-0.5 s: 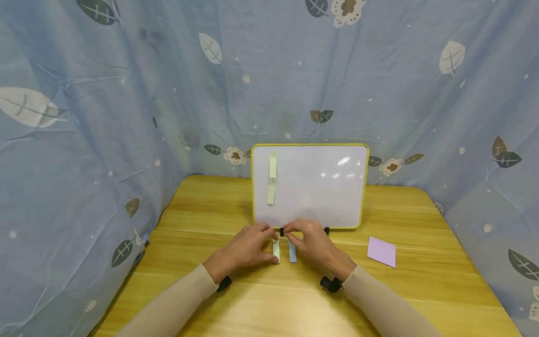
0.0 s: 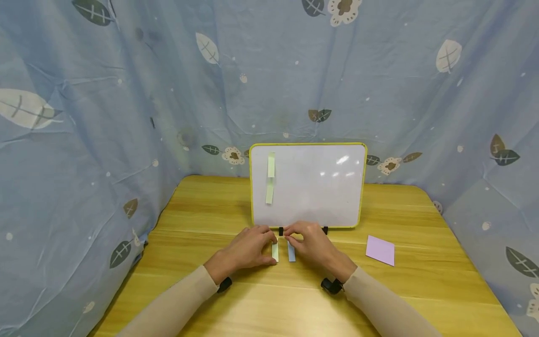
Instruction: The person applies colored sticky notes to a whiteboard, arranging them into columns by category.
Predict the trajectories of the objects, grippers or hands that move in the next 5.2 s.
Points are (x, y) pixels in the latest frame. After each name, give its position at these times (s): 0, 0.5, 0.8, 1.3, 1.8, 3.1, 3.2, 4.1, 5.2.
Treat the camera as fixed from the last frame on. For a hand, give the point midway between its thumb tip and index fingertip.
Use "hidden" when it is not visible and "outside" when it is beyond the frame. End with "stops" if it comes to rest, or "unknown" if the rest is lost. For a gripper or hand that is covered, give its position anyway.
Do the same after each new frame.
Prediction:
light green sticky strip: hidden hidden hidden (277, 247) (276, 246) (279, 241) (279, 240) (281, 237) (285, 226)
right hand: (282, 237) (283, 240) (282, 244) (276, 248) (272, 247) (279, 240) (280, 239) (281, 234) (288, 220)

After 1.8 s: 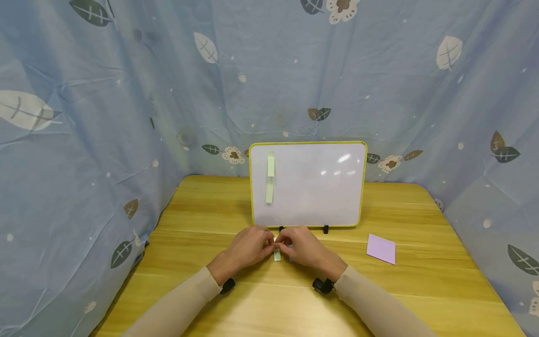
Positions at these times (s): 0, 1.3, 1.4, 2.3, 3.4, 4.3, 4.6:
light green sticky strip: (276, 245) (279, 240) (279, 239) (281, 236) (285, 225) (284, 213) (283, 213)
left hand: (271, 249) (274, 247) (274, 246) (277, 253) (276, 252) (275, 238) (268, 225)
right hand: (273, 246) (280, 239) (280, 238) (282, 233) (288, 219) stops

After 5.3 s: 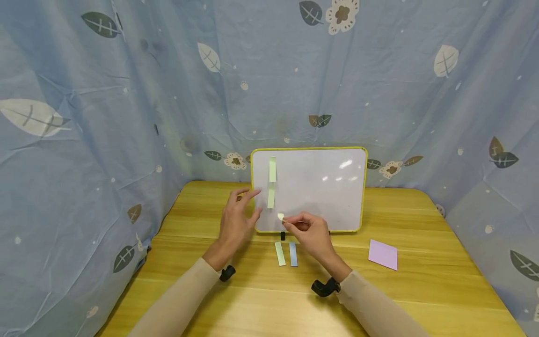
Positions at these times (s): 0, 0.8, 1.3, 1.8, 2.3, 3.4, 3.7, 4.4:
light green sticky strip: (281, 217) (273, 217) stops
left hand: (259, 200) (262, 194) (261, 194) (264, 194) (267, 192) (267, 196) (267, 197) (264, 202)
right hand: (282, 226) (272, 227) (270, 227) (270, 227) (271, 229) (274, 231) (277, 231) (287, 231)

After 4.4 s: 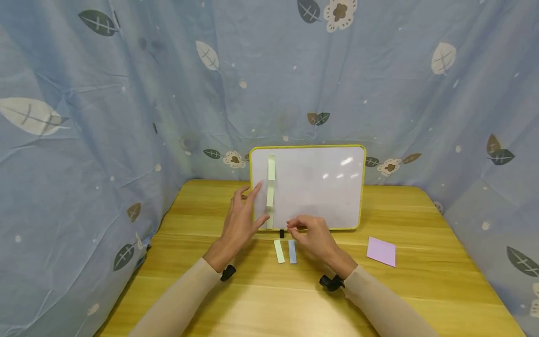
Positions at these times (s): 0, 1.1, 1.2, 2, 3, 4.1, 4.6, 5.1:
light blue sticky strip: hidden hidden hidden hidden hidden (298, 250) (302, 242) (302, 239)
left hand: (262, 200) (283, 249) (283, 251) (290, 258) (292, 259) (295, 256) (296, 256) (297, 260)
right hand: (286, 229) (290, 248) (290, 248) (291, 258) (296, 260) (297, 252) (301, 240) (304, 236)

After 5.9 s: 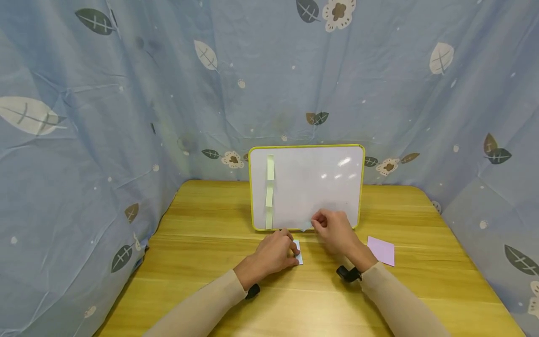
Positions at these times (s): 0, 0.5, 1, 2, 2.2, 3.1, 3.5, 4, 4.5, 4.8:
light blue sticky strip: (307, 227) (308, 197) (306, 175) (296, 164) (296, 164) (294, 167) stops
left hand: (296, 261) (296, 260) (296, 222) (285, 152) (287, 151) (293, 151) (294, 151) (293, 152) (293, 154) (292, 156)
right hand: (309, 223) (313, 198) (309, 183) (297, 175) (296, 174) (294, 176) (293, 177) (295, 180) (296, 190) (296, 198)

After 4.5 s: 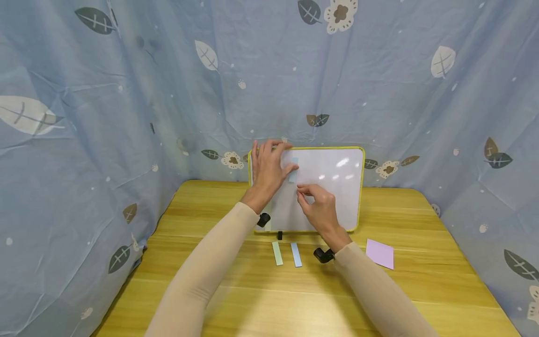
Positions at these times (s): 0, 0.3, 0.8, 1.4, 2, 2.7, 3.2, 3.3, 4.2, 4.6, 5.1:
left hand: (293, 155) (292, 158) (293, 169) (294, 192) (294, 213) (291, 245) (291, 259) stops
right hand: (296, 192) (296, 200) (295, 213) (296, 221) (295, 234) (295, 253) (293, 259) (293, 259) (293, 260) (293, 258) (294, 253)

